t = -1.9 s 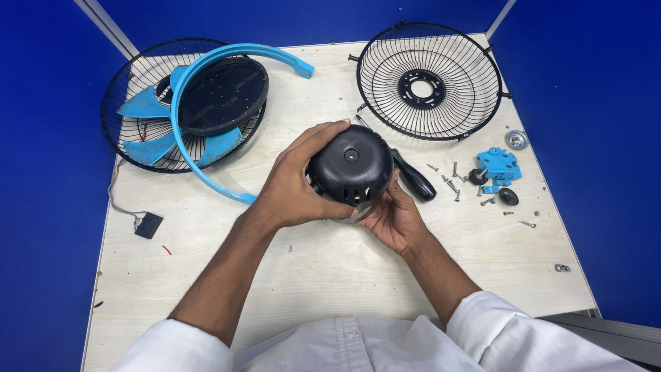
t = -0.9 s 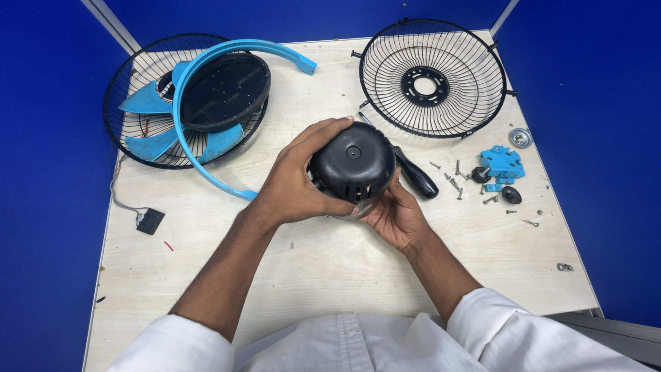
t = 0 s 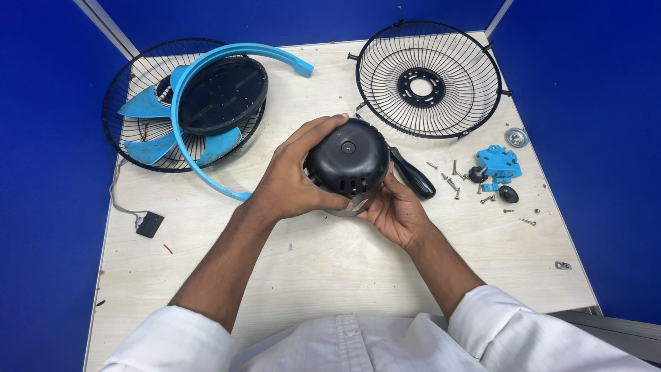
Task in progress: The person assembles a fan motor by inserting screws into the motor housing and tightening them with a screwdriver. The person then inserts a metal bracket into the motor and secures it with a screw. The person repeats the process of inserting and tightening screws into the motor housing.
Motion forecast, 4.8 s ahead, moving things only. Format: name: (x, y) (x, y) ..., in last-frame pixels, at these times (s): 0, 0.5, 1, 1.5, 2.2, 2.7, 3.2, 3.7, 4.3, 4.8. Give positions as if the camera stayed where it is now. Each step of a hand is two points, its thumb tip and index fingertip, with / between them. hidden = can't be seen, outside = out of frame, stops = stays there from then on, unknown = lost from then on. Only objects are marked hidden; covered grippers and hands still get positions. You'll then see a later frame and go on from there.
black fan motor housing: (348, 162) (348, 166) (347, 167) (345, 165) (344, 166) (342, 166) (340, 165) (340, 170) stops
small metal screw: hidden hidden hidden hidden hidden hidden (442, 159) (342, 147) (339, 150) hidden
left hand: (346, 208)/(346, 119) (345, 215)/(347, 125) (342, 215)/(345, 125) (342, 212)/(343, 123) (341, 214)/(342, 123) (339, 213)/(340, 123) (339, 213)/(337, 122) (336, 216)/(337, 124) stops
right hand: (386, 165)/(364, 163) (444, 161)/(441, 163) (479, 169)/(480, 162) (470, 183)/(467, 172) (438, 183)/(445, 173) (446, 182)/(447, 177) (449, 157)/(445, 153) (345, 144)/(341, 138) (343, 148)/(340, 146) (347, 154)/(346, 145)

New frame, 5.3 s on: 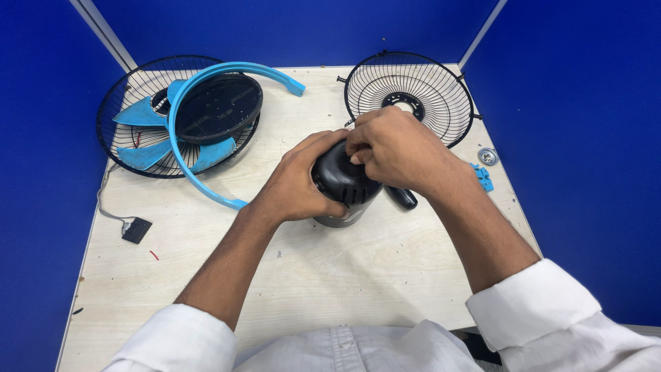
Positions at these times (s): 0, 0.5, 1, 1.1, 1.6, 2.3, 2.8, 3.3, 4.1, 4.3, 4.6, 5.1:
black-handled screwdriver: (398, 194) (398, 194) (398, 194) (398, 194) (398, 194) (398, 194) (398, 194) (398, 194) (390, 179) (395, 170) (443, 118) (433, 37)
right hand: (361, 157)/(354, 151) (355, 157)/(355, 153) (350, 158)/(350, 147) (352, 159)/(351, 150) (345, 158)/(350, 148) (344, 160)/(351, 158) (354, 158)/(350, 150) (354, 160)/(357, 158) (393, 209)/(408, 182) (398, 191)/(407, 173) (428, 72)/(436, 59) outside

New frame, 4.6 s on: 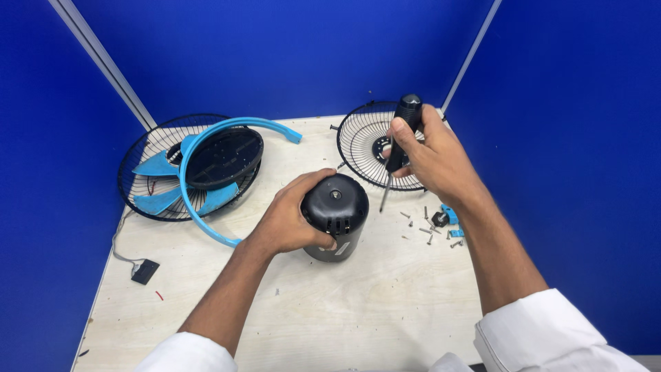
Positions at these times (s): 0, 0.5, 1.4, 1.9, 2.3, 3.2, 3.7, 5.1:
black fan motor housing: (335, 215) (331, 214) (331, 216) (332, 216) (330, 215) (329, 213) (322, 210) (296, 212)
black-handled screwdriver: (396, 157) (350, 111) (355, 114) (340, 116) (343, 122) (367, 119) (406, 134) (371, 233)
small metal screw: (336, 193) (336, 193) (332, 193) (332, 191) (331, 190) (329, 189) (319, 187) hidden
left hand: (328, 250)/(332, 172) (325, 250)/(329, 171) (324, 251)/(328, 172) (323, 249)/(326, 171) (323, 249)/(326, 170) (322, 247)/(324, 170) (320, 244)/(316, 170) (279, 208)/(266, 188)
right hand: (398, 120)/(407, 108) (345, 71)/(365, 11) (356, 74)/(373, 14) (317, 98)/(336, 40) (320, 85)/(330, 38) (375, 85)/(394, 27) (442, 105)/(466, 86) (320, 241)/(323, 200)

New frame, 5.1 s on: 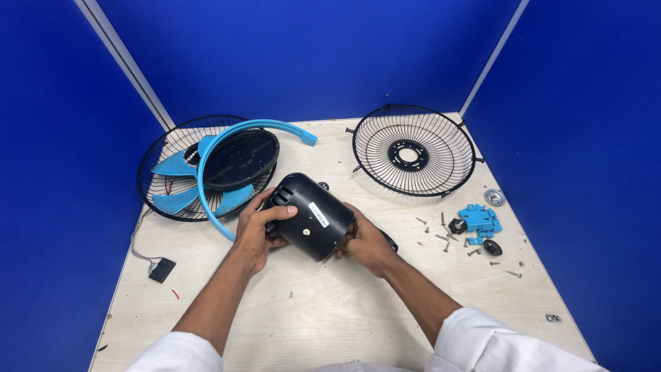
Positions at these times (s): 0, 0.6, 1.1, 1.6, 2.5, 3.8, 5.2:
black fan motor housing: (309, 216) (311, 216) (311, 204) (329, 205) (333, 218) (348, 239) (343, 222)
small metal screw: hidden hidden hidden hidden hidden (306, 218) (431, 232)
left hand: (292, 212)/(280, 192) (288, 209)/(288, 200) (286, 207)/(279, 180) (283, 178)/(296, 171) (287, 191)/(287, 208) (305, 220)/(314, 211) (433, 234)/(432, 230)
right hand: (333, 245)/(336, 204) (348, 237)/(356, 195) (353, 228)/(358, 179) (354, 232)/(352, 196) (366, 239)/(364, 199) (382, 255)/(379, 220) (437, 234)/(429, 226)

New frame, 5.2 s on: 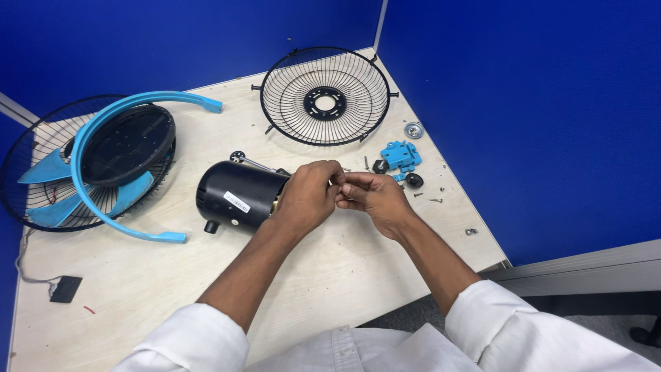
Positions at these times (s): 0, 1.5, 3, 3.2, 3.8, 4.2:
black fan motor housing: (240, 196) (257, 203) stops
long metal screw: hidden hidden (401, 183) (397, 182) (386, 177) (375, 162)
left hand: (337, 188)/(336, 184) (239, 176)/(214, 174) (233, 180)/(210, 175) stops
right hand: (344, 186)/(336, 179) (415, 186)/(416, 182) (407, 191)/(406, 186) (404, 189)/(403, 186) (393, 184)/(392, 179) (376, 176)/(372, 170)

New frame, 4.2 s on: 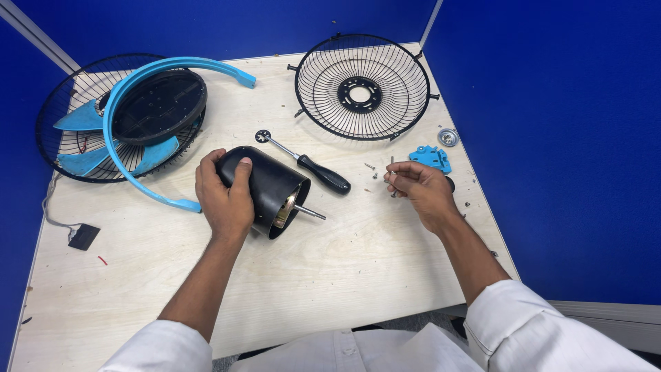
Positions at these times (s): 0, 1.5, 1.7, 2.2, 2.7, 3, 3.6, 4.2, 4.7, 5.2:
black fan motor housing: (263, 190) (271, 188) (271, 187) (269, 186) (272, 185) stops
left hand: (246, 161)/(223, 153) (259, 155)/(234, 161) (258, 155)/(232, 161) (253, 152)/(233, 159) (256, 153)/(238, 159) (255, 153)/(238, 159) (256, 154)/(239, 161) (259, 156)/(241, 162) (261, 156)/(242, 162) (260, 153)/(244, 168)
right hand: (390, 179)/(387, 171) (378, 173)/(377, 170) (376, 171)/(378, 171) (402, 202)/(414, 199) (406, 186)/(407, 180) (398, 182)/(395, 180) (402, 178)/(399, 175) (388, 172)/(382, 171) (403, 163)/(403, 158) (329, 203)/(326, 205)

